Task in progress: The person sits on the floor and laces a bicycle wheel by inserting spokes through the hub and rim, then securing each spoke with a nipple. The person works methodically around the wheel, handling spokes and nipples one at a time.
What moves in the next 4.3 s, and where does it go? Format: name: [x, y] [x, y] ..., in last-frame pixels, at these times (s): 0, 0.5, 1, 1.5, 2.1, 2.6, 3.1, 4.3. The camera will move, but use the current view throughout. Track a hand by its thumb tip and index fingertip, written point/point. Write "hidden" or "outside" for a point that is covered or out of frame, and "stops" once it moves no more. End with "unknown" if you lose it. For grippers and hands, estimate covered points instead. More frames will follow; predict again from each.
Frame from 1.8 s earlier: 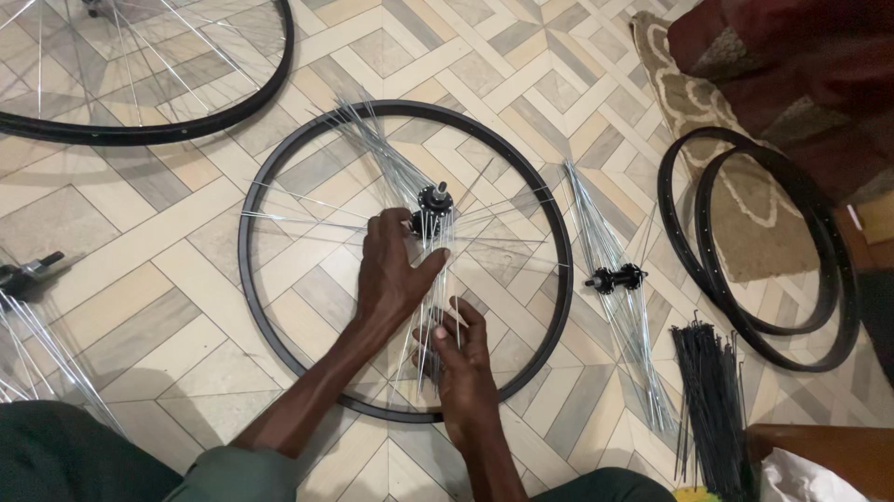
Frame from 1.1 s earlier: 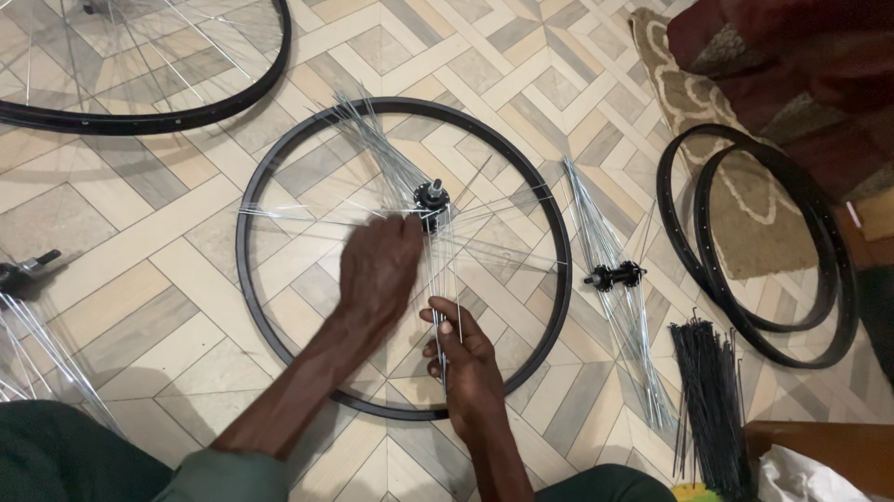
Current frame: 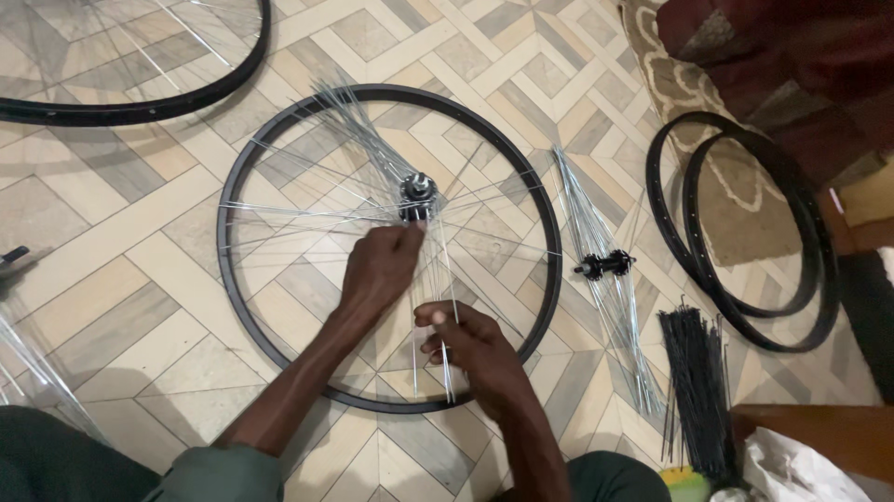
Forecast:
large black bicycle rim: [390, 248] [390, 248] [378, 246] [398, 236] [369, 252] [355, 249] [337, 254] [326, 253]
black hub with silver spokes: [416, 197] [420, 198] [420, 203] [420, 203] [405, 198] [393, 199] stops
left hand: [422, 223]/[406, 267] [434, 229]/[445, 251] [460, 249]/[448, 258] [457, 248]/[444, 257] [468, 263]/[438, 247] [462, 256]/[432, 250] stops
right hand: [437, 318]/[421, 318] [448, 326]/[445, 297] [512, 344]/[539, 337] [533, 336]/[549, 332] [596, 309]/[578, 292] [647, 332]/[576, 300] [636, 337]/[564, 300] [550, 343]/[552, 301]

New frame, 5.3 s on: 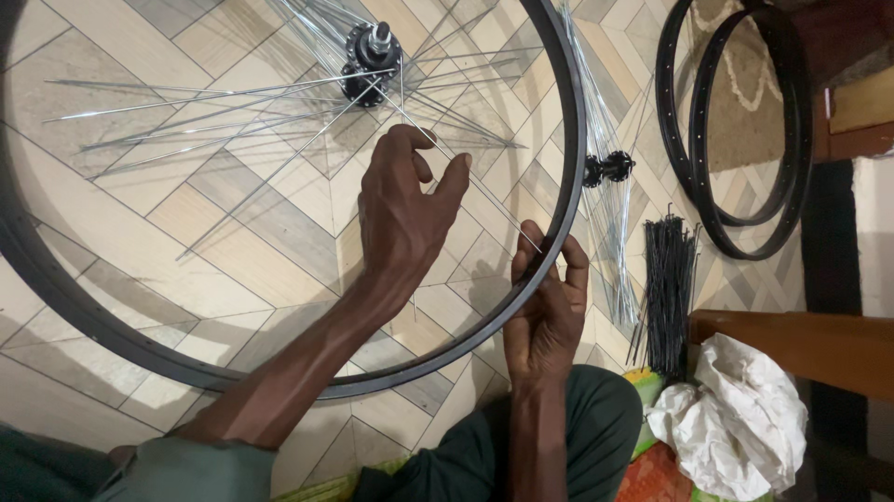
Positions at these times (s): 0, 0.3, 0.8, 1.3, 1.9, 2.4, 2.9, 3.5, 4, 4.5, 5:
large black bicycle rim: [274, 137] [261, 130] [261, 129] [275, 158] [280, 144] [273, 144] [273, 141] [264, 150] [272, 165] [277, 163] [290, 167]
black hub with silver spokes: [370, 66] [388, 79] [396, 64] [395, 67] [399, 51] [398, 52] [400, 50] [397, 38] [396, 54] outside [395, 21]
left hand: [465, 162]/[427, 149] [484, 168]/[444, 167] [479, 190]/[472, 212] [502, 252]/[493, 262] [500, 230]/[492, 247] [498, 232]/[496, 249] [500, 229]/[499, 251] [496, 168]/[491, 165] [497, 173]/[488, 178] [484, 99]/[478, 100] [499, 108]/[484, 114]
right hand: [543, 270]/[564, 235] [529, 261]/[550, 229] [536, 245]/[537, 232] [556, 225]/[553, 214] [576, 228]/[574, 200] [583, 231]/[576, 201] [574, 229]/[573, 202] [564, 237]/[554, 226] [558, 241]/[549, 233] [550, 247]/[559, 230] [572, 243]/[570, 214]

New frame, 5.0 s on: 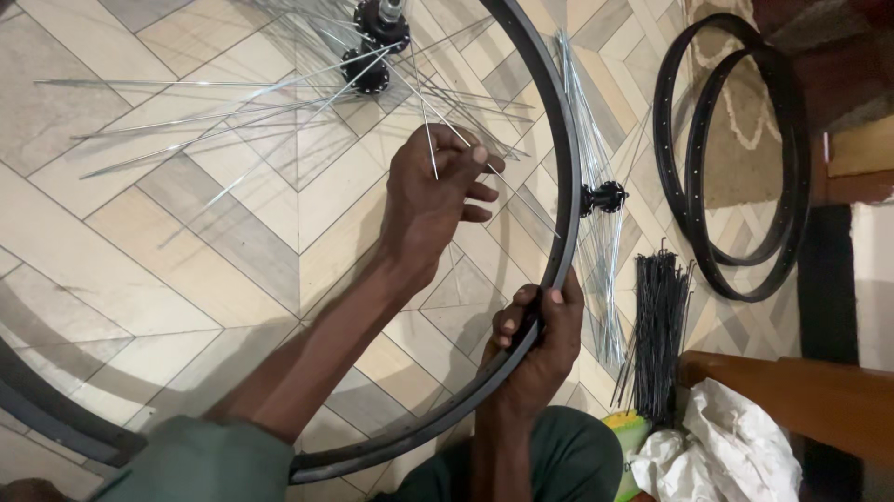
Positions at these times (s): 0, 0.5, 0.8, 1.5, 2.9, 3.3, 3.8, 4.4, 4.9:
large black bicycle rim: [251, 195] [254, 201] [254, 202] [256, 198] [217, 184] [204, 183] [213, 179] [222, 171] [240, 188]
black hub with silver spokes: [374, 46] [375, 50] [376, 57] [378, 55] [382, 76] [380, 77] [385, 69] [386, 64] [404, 92]
left hand: [485, 145]/[469, 150] [481, 157]/[470, 162] [478, 162]/[470, 163] [479, 165]/[473, 167] [482, 304]/[475, 319] [474, 302]/[469, 315] [476, 299]/[469, 311] [469, 293]/[465, 304] [460, 309]/[457, 319]
right hand: [560, 295]/[559, 261] [558, 290]/[557, 258] [558, 288]/[559, 254] [563, 286]/[559, 250] [702, 391]/[704, 376] [703, 406]/[701, 388] [568, 300]/[566, 292] [536, 259]/[535, 249] [563, 264]/[527, 264]

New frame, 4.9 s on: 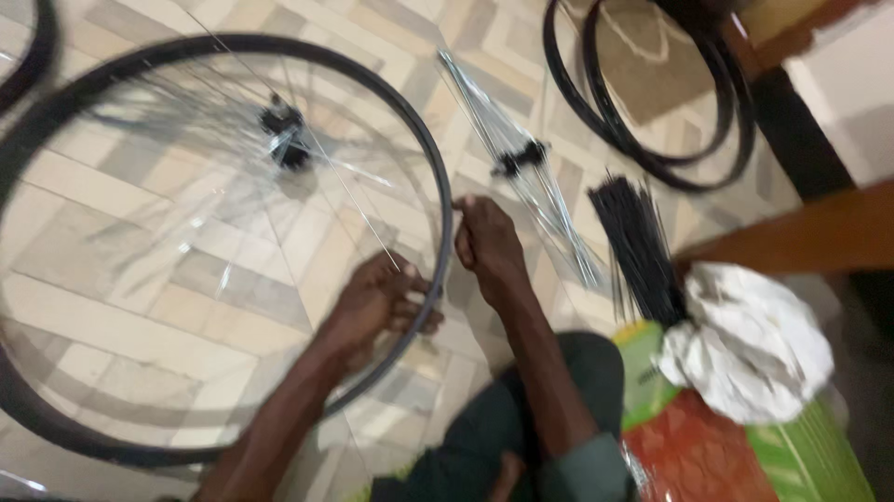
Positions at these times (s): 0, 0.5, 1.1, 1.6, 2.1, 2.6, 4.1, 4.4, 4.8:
large black bicycle rim: [210, 248] [186, 267] [171, 278] [170, 278] [148, 278] [174, 278] [137, 279] stops
black hub with silver spokes: [286, 137] [279, 149] [273, 150] [263, 159] [236, 167] [246, 160] [245, 184] stops
left hand: [408, 268]/[414, 278] [402, 292]/[412, 303] [398, 300]/[404, 291] [391, 284]/[405, 297] [391, 286]/[387, 290] [393, 278]/[393, 284] [399, 285]/[394, 290] [399, 283]/[396, 288] [392, 270]/[399, 287]
right hand: [470, 200]/[452, 214] [477, 226]/[466, 236] [469, 237]/[464, 234] [461, 233]/[454, 234] [464, 293]/[462, 276] [447, 308]/[440, 307] [430, 317]/[434, 306] [433, 307]/[432, 297] [436, 298]/[435, 289]

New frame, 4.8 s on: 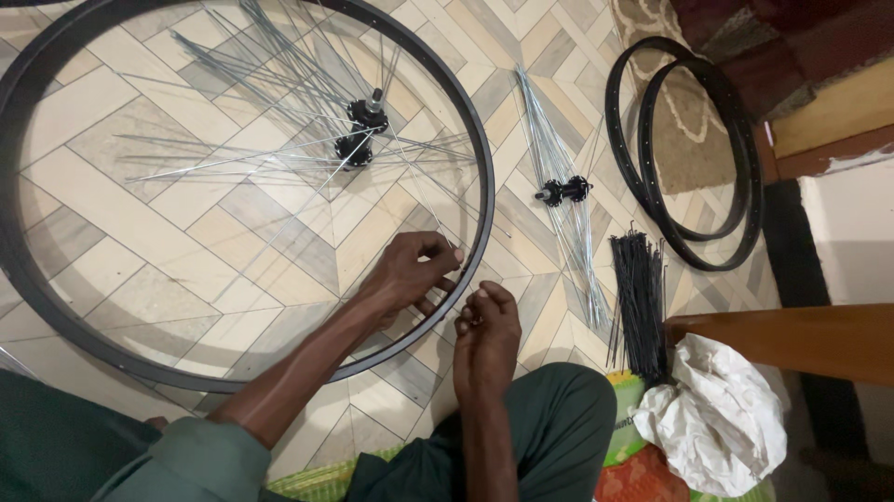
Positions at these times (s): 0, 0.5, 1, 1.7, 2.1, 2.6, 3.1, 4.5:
large black bicycle rim: [240, 184] [239, 185] [277, 177] [298, 204] [298, 211] [305, 222] [347, 265] [333, 263]
black hub with silver spokes: [360, 132] [359, 131] [370, 120] [376, 117] [374, 124] [369, 132] [397, 138] [372, 146]
left hand: [462, 251]/[456, 269] [460, 244]/[463, 262] [475, 252]/[474, 254] [359, 117]/[355, 92] [353, 108]/[362, 85] [349, 129]/[349, 106] [350, 153]/[361, 132] [313, 141]/[311, 127]
right hand: [486, 289]/[485, 281] [499, 287]/[477, 284] [435, 303]/[436, 298] [461, 302]/[477, 273] [463, 303]/[475, 272] [476, 305]/[484, 275] [536, 286]/[527, 253] [522, 285]/[516, 257]

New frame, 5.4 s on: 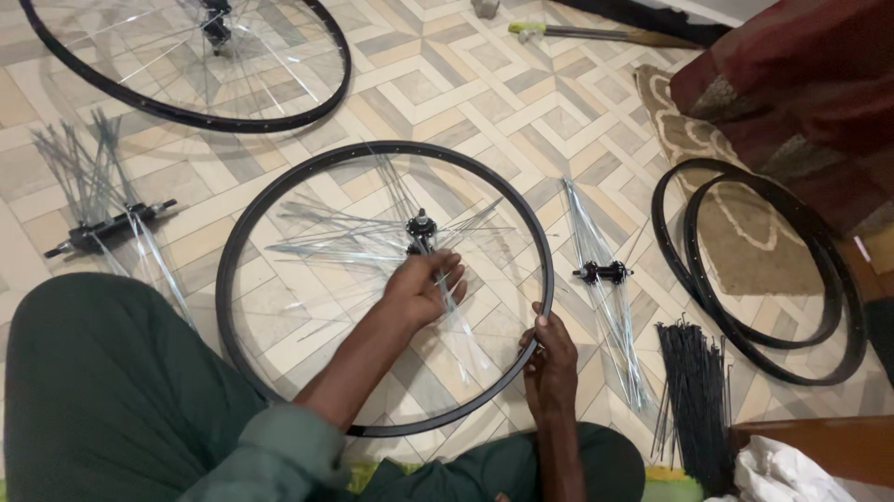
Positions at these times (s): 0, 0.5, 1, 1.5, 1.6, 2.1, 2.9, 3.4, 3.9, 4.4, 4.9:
large black bicycle rim: [386, 287] [381, 286] [380, 282] [382, 286] [379, 282] [359, 273] [359, 279] [358, 275] [355, 276] [349, 268] [348, 266]
left hand: [444, 257]/[445, 256] [422, 251]/[427, 262] [429, 274]/[447, 258] [500, 301]/[469, 296] [505, 305]/[491, 316] [497, 301]/[498, 312] [499, 300]/[497, 308] [503, 295]/[503, 311] [503, 298]/[507, 317] [501, 293]/[498, 305] [504, 300]/[500, 315]
right hand: [542, 319]/[533, 305] [538, 317]/[529, 304] [538, 316]/[529, 302] [551, 319]/[535, 304] [549, 319]/[537, 307] [553, 339]/[550, 323] [549, 336]/[540, 326] [543, 327]/[537, 326] [540, 325]/[535, 322] [530, 331]/[531, 323] [537, 317]/[519, 318]

